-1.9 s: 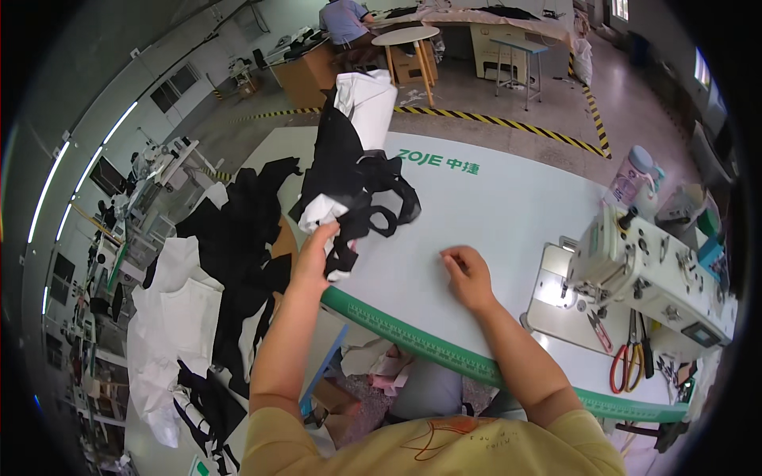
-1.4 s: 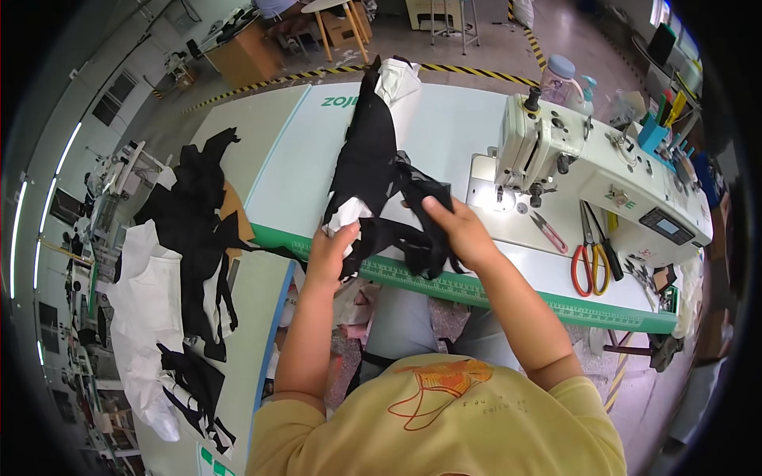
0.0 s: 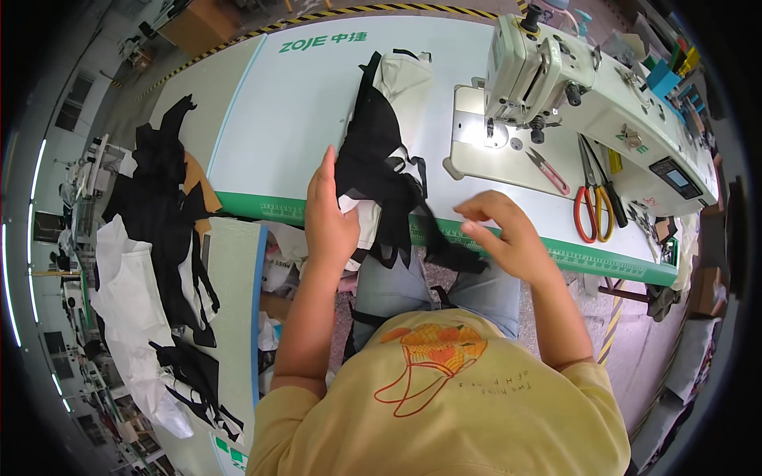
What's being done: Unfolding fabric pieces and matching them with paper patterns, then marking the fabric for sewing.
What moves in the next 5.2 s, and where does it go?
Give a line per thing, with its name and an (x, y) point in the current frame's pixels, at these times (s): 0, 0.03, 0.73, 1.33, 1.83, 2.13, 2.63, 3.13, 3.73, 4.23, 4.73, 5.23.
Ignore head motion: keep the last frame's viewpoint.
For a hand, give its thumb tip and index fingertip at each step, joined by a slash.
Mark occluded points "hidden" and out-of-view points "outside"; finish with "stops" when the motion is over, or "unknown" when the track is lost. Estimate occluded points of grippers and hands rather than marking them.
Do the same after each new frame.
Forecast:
bundle of black fabric and white paper patterns: (381, 143) (381, 144) (405, 156) (381, 151) (377, 133) (379, 125) (356, 130) (320, 145) (294, 134) (308, 161) (337, 126) (348, 137)
long black fabric tie strip: (417, 226) (414, 228) (406, 184) (399, 200) (395, 209) (386, 228) (398, 245) (418, 245) (492, 263) (590, 216) (617, 254) (483, 297)
left hand: (352, 199)/(331, 147) (352, 200)/(332, 147) (437, 250)/(429, 202) (381, 150)/(378, 131) (391, 143)/(383, 120) (399, 145)/(384, 122) (356, 129)/(354, 111) (277, 128)/(296, 121) (283, 130)/(270, 115) (266, 136)/(282, 125) (305, 89)/(316, 91) (417, 270)/(419, 261)
right hand: (463, 231)/(462, 218) (456, 222)/(454, 206) (413, 178)/(426, 165) (418, 210)/(426, 168) (410, 226)/(414, 204) (397, 221)/(405, 205) (416, 258)/(408, 238) (440, 225)/(446, 209) (530, 244)/(526, 239) (706, 300)/(711, 290) (709, 317)/(726, 292) (510, 364)/(487, 349)

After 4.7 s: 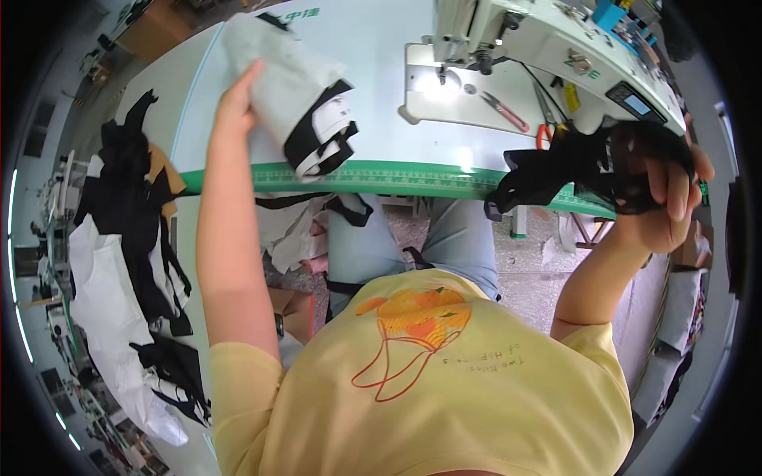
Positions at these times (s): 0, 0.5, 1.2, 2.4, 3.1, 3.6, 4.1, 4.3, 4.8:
bundle of black fabric and white paper patterns: (292, 95) (302, 100) (302, 100) (302, 100) (302, 100) (298, 90) (282, 108) (273, 113) (259, 113)
long black fabric tie strip: (583, 167) (436, 244) (348, 243) (291, 221) (287, 276) (302, 238) stops
left hand: (260, 61)/(271, 65) (385, 227)/(386, 218) (273, 304)/(289, 272) (246, 227)/(242, 206) (295, 232)/(287, 239) (324, 136)/(301, 92) (247, 148)/(254, 130) (225, 161)/(234, 144) (287, 127)/(277, 103)
right hand: (697, 198)/(705, 164) (490, 264)/(461, 252) (401, 299)/(409, 285) (311, 215)/(275, 175) (438, 152)/(435, 146) (436, 151)/(434, 146) (344, 132)/(336, 110) (348, 120)/(339, 100) (314, 147)/(319, 95)

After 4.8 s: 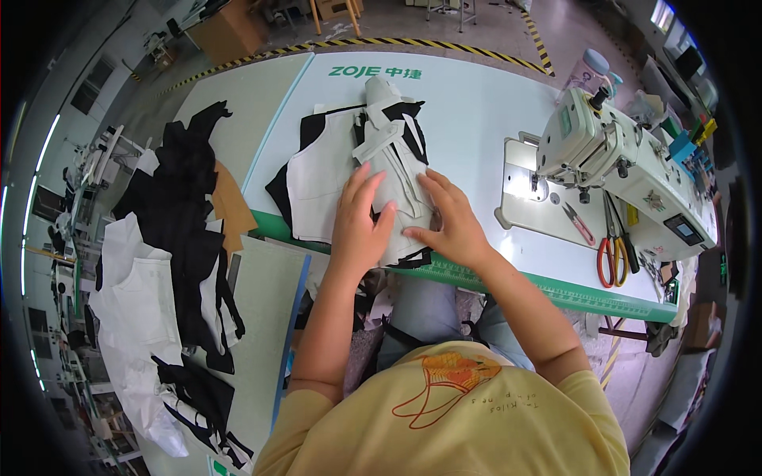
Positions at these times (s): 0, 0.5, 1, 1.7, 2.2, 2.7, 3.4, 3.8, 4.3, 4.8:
small stack of paper patterns with black fabric edging: hidden hidden hidden hidden hidden hidden (446, 148) (446, 148) (446, 148) (429, 152)
small black fabric piece with paper pattern: hidden hidden hidden hidden hidden (396, 170) (354, 170) (368, 169) hidden hidden
left hand: (391, 205)/(384, 176) (377, 150)/(368, 141) (349, 150)/(351, 141) (325, 172)/(329, 159) (338, 171)/(333, 149) (381, 182)/(375, 155) (340, 172)/(332, 158) (354, 184)/(341, 162) (340, 169)/(337, 166) (341, 188)/(328, 170)
right hand: (412, 231)/(426, 178) (405, 151)/(417, 133) (428, 141)/(424, 142) (426, 204)/(439, 164) (452, 186)/(454, 172) (450, 187)/(448, 179) (406, 196)/(429, 165) (405, 194)/(415, 184) (365, 248)/(362, 215) (420, 220)/(436, 167)

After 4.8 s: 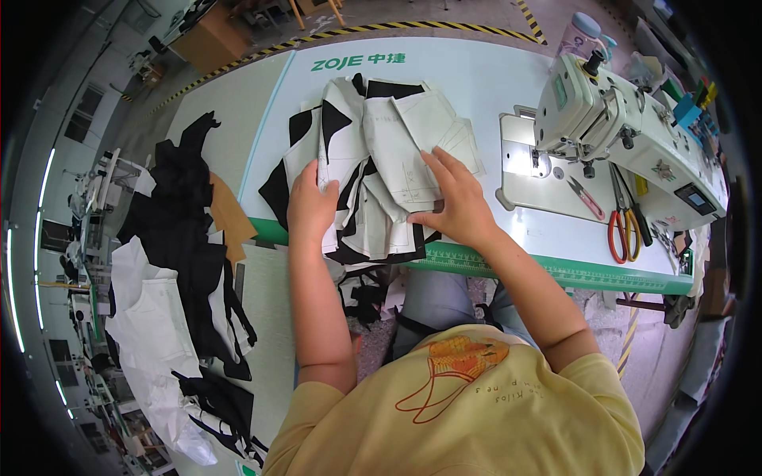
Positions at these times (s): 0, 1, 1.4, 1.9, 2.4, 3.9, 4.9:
bundle of black fabric and white paper patterns: (349, 176) (361, 166) stops
small stack of paper patterns with black fabric edging: (417, 140) (475, 111) (462, 124) (468, 121) (473, 121) (560, 127) (560, 127)
bunch of plain white paper pattern pieces: hidden hidden hidden hidden hidden (514, 172) (565, 226)
long marked paper pattern with black fabric backing: hidden hidden hidden hidden hidden (421, 86) (465, 111)
left hand: (337, 184)/(323, 167) (352, 179)/(346, 157) (384, 160)/(378, 135) (470, 141)/(457, 112) (436, 114)/(440, 103) (407, 62)/(393, 52) (452, 102)/(442, 86)
right hand: (421, 209)/(430, 153) (496, 136)/(489, 129) (493, 171)/(490, 191) (475, 169)/(509, 130) (470, 177)/(506, 130) (535, 165)/(499, 164) (605, 203)/(634, 190)

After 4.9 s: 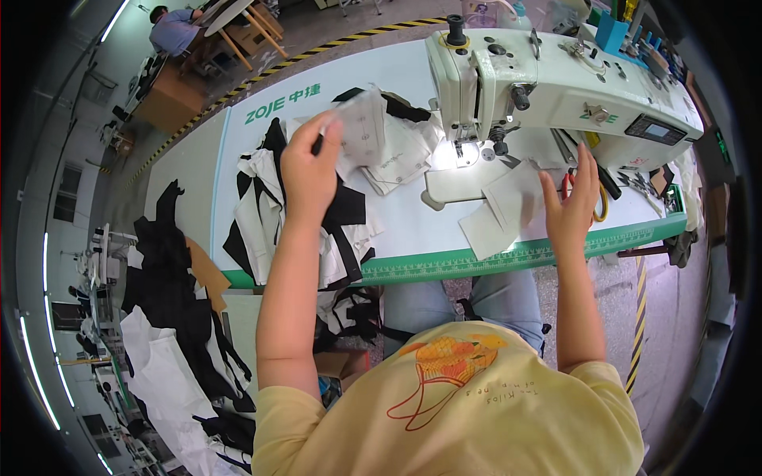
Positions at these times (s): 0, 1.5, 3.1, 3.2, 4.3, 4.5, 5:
long marked paper pattern with black fabric backing: (360, 131) (469, 162) (498, 213) (499, 214) (502, 213) (525, 207) (560, 165)
black fabric panel with paper backing: hidden hidden (366, 116) (359, 118) (368, 159) (446, 213) (505, 246)
left hand: (342, 128)/(333, 115) (450, 161)/(417, 81) (368, 135)/(368, 114) (372, 142)/(373, 121) (330, 113)/(336, 66) (461, 169)/(470, 119) (538, 183)/(567, 162)
right hand: (547, 171)/(577, 147) (452, 175)/(438, 160) unknown

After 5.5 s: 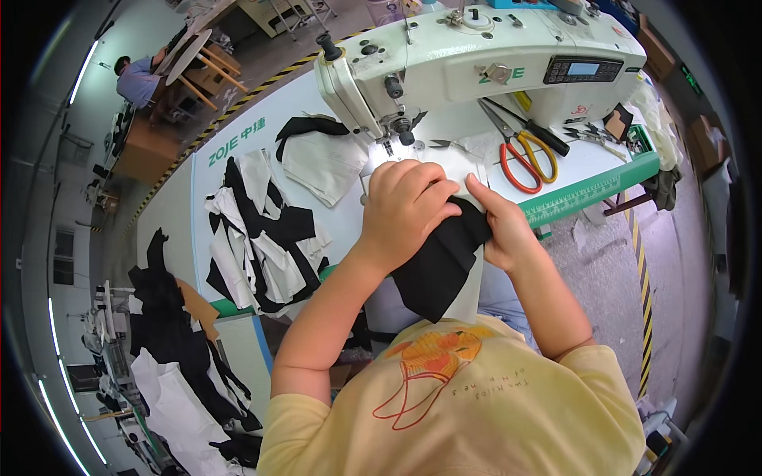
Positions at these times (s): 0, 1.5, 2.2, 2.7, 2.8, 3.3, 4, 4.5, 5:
bunch of plain white paper pattern pieces: (470, 157) (460, 167) (435, 161) (516, 183) (516, 172) (489, 151) stops
long marked paper pattern with black fabric backing: (458, 184) (561, 224) (468, 241) stops
black fabric panel with paper backing: (441, 256) (529, 204) (461, 166) stops
small black fabric piece with paper pattern: (295, 224) (295, 224) (295, 224) (295, 224) (295, 224) (297, 220) (485, 180) (591, 142) (540, 151)
left hand: (454, 210)/(454, 185) (449, 198)/(444, 184) (415, 210)/(415, 187) (437, 243)/(439, 234) (431, 246)/(435, 238) (301, 236)/(294, 221) (389, 219)/(385, 202) (375, 257)/(378, 243) (265, 264)/(244, 257)
right hand: (473, 174)/(450, 185) (557, 163)/(547, 159) (473, 148)/(469, 138) (514, 135)/(507, 140) (511, 119)/(509, 121) (513, 121)/(521, 101) (497, 178)/(504, 171) (602, 145)/(616, 135) (452, 211)/(439, 204)

